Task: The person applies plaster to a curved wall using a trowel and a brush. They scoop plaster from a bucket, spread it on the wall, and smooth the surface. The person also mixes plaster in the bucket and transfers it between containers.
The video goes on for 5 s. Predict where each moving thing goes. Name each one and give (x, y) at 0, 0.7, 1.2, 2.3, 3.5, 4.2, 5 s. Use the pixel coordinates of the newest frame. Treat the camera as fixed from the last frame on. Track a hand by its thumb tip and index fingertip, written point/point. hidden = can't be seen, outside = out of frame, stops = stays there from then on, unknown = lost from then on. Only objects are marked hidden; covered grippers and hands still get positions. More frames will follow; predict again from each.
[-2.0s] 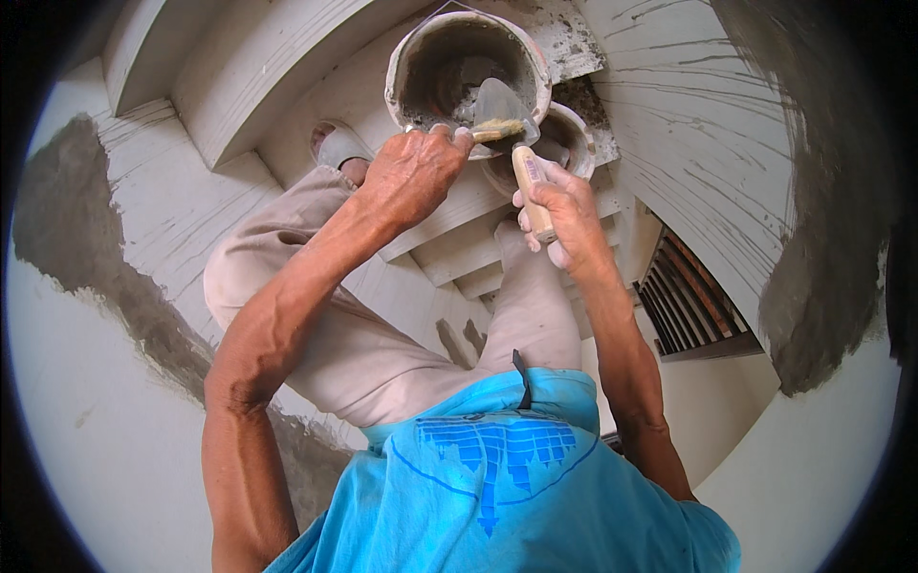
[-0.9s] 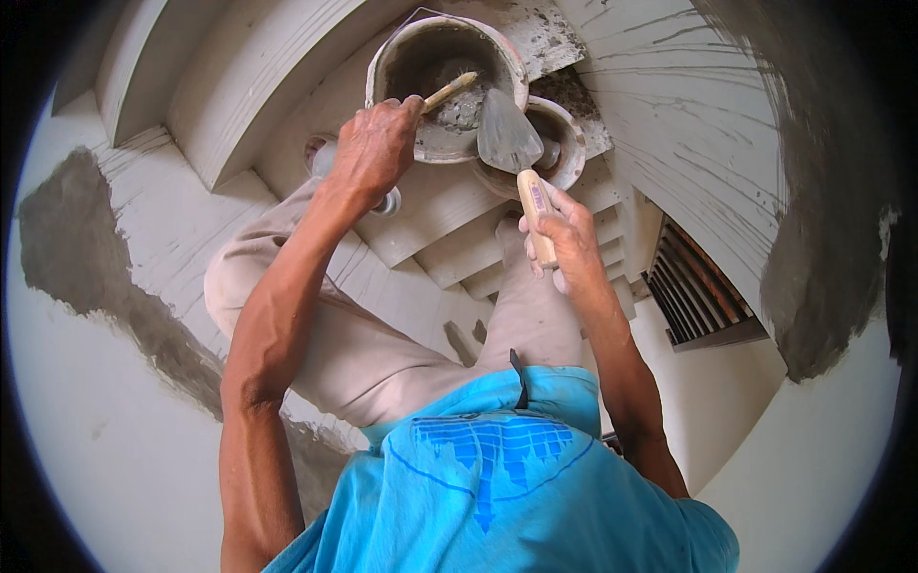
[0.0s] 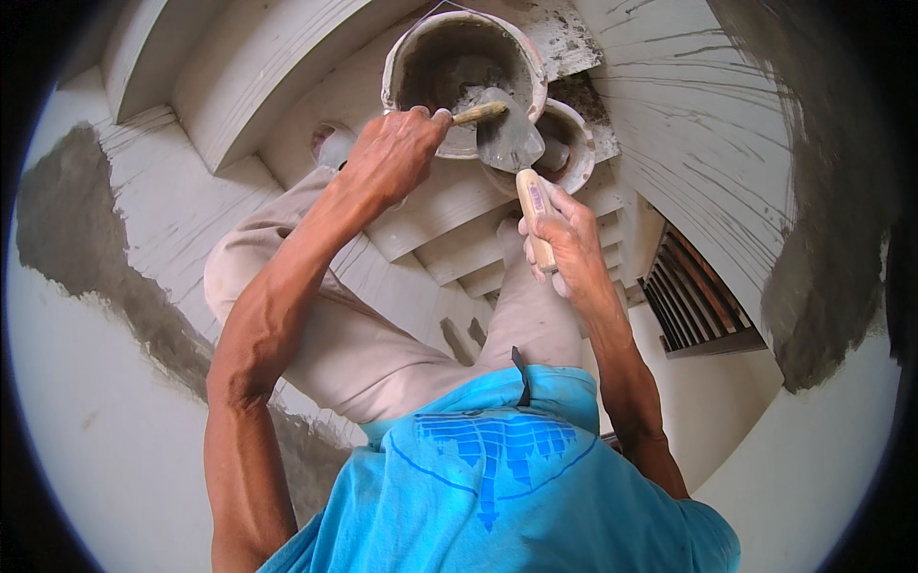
wooden-handled paintbrush: (468, 116) (438, 80) (425, 65) (463, 119) (443, 80) (530, 143) (535, 134)
steel trowel with wooden handle: (524, 169) (535, 173) (533, 170) (528, 162) (581, 194) (617, 230) (603, 251)
left hand: (415, 145)/(438, 121) (407, 103)/(411, 96) (401, 86)/(392, 87) (438, 137)/(440, 133) (431, 105)/(426, 102) (503, 151)/(491, 145) (532, 152)/(536, 138)
right hand: (534, 222)/(526, 183) (547, 243)/(547, 188) (566, 226)/(572, 195) (579, 211)/(561, 167) (586, 254)/(600, 208) (600, 279)/(611, 245) (592, 293)/(599, 265)

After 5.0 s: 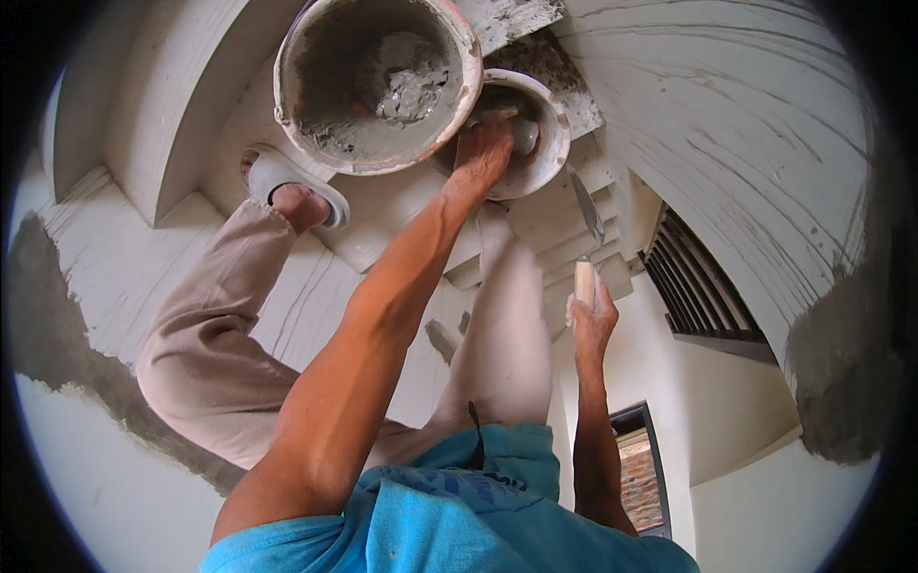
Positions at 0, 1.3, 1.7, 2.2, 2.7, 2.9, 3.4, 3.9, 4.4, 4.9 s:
wooden-handled paintbrush: (495, 115) (350, 118) (302, 144) (359, 160) (332, 142) (311, 130) (319, 160) (334, 152) (314, 129) (355, 146)
steel trowel with wooden handle: (590, 252) (596, 184) (472, 128) (447, 145) (444, 166) (461, 172) (472, 141) (463, 143) (458, 137) (472, 141)
left hand: (494, 137)/(497, 119) (305, 207)/(312, 161) (272, 228)/(263, 190) (319, 231)/(324, 197) (303, 200)/(306, 176) (293, 186)/(290, 168) (279, 185)/(294, 178) (296, 162)/(306, 181) (294, 141)/(292, 146) (314, 181)/(320, 163)
right hand: (579, 305)/(586, 269) (587, 255)/(608, 205) (525, 199)/(520, 141) (503, 210)/(492, 153) (502, 241)/(495, 184) (510, 249)/(511, 193) (520, 217)/(521, 163) (522, 215)/(513, 155) (525, 225)/(520, 165) (526, 211)/(524, 159)

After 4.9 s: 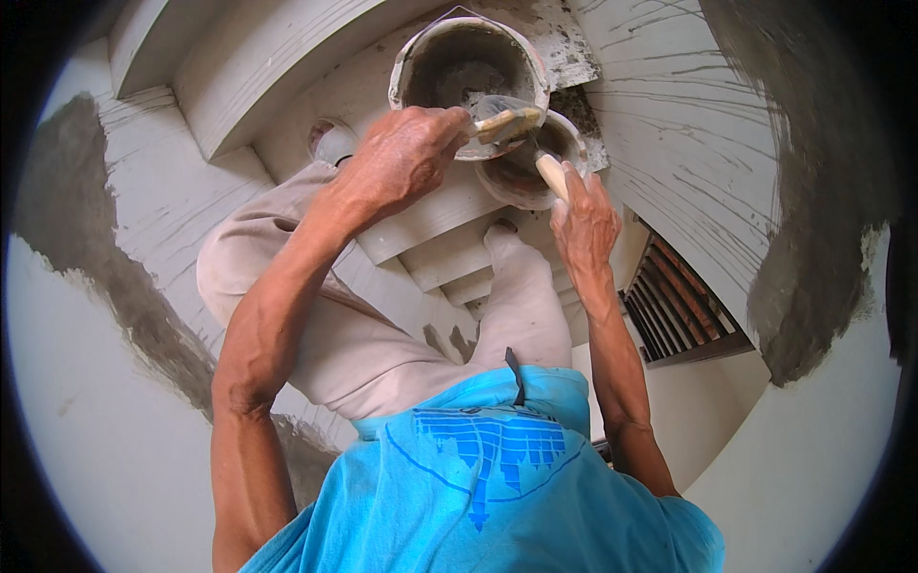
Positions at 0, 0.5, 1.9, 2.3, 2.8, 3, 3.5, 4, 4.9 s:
wooden-handled paintbrush: (492, 123) (480, 125) (474, 106) (477, 85) (440, 102) (436, 65) (511, 100) (506, 110) (517, 120)
steel trowel with wooden handle: (536, 149) (521, 160) (546, 141) (540, 141) (563, 119) (568, 134) (546, 143) (538, 160) (542, 167)
left hand: (459, 135)/(459, 127) (444, 139)/(450, 135) (433, 139)/(436, 128) (443, 113)/(440, 109) (412, 125)/(412, 118) (412, 82)/(404, 83) (477, 128)/(479, 110) (459, 149)/(470, 128) (466, 150)/(471, 137)
right hand: (564, 203)/(570, 166) (555, 216)/(559, 180) (569, 200)/(580, 160) (562, 196)/(574, 159) (585, 190)/(601, 147) (581, 191)/(571, 165) (568, 178)/(540, 177) (554, 199)/(541, 200) (561, 196)/(536, 196)

